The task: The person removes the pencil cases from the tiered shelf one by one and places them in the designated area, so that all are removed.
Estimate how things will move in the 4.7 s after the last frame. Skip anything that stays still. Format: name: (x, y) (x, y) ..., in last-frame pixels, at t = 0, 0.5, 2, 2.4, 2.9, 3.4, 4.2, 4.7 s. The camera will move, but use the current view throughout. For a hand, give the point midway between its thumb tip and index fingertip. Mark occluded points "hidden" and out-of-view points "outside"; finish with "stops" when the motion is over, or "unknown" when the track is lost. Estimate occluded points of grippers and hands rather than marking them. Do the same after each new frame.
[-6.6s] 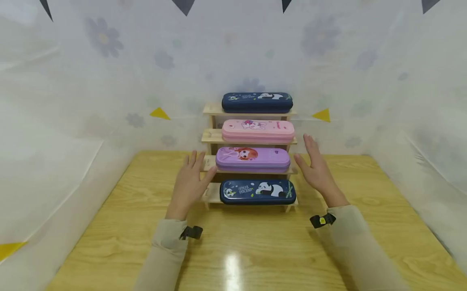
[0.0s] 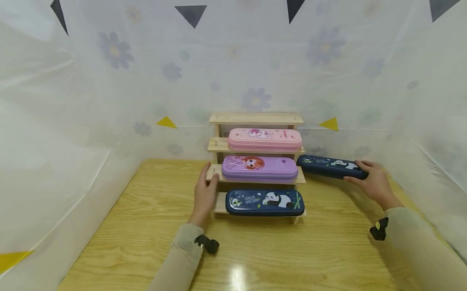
right hand: (352, 168) (350, 170) (345, 158) (338, 149) (321, 141) (305, 138) (290, 143) (287, 141)

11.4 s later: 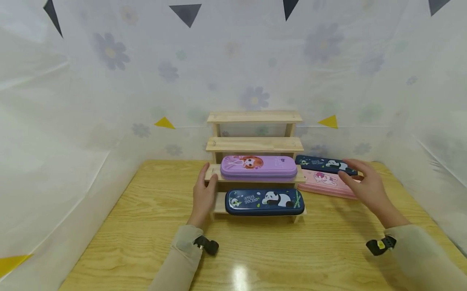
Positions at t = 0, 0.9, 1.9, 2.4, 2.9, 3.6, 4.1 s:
right hand: (343, 167) (321, 162) (295, 161) (285, 164) (278, 168) (278, 170) (284, 172)

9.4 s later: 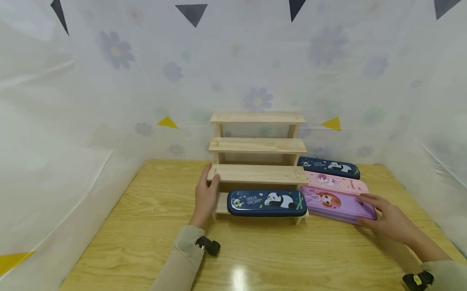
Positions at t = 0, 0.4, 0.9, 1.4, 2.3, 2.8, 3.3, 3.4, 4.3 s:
right hand: (357, 209) (354, 200) (341, 196) (325, 197) (297, 201) (284, 202) (278, 204) (277, 204) (286, 207)

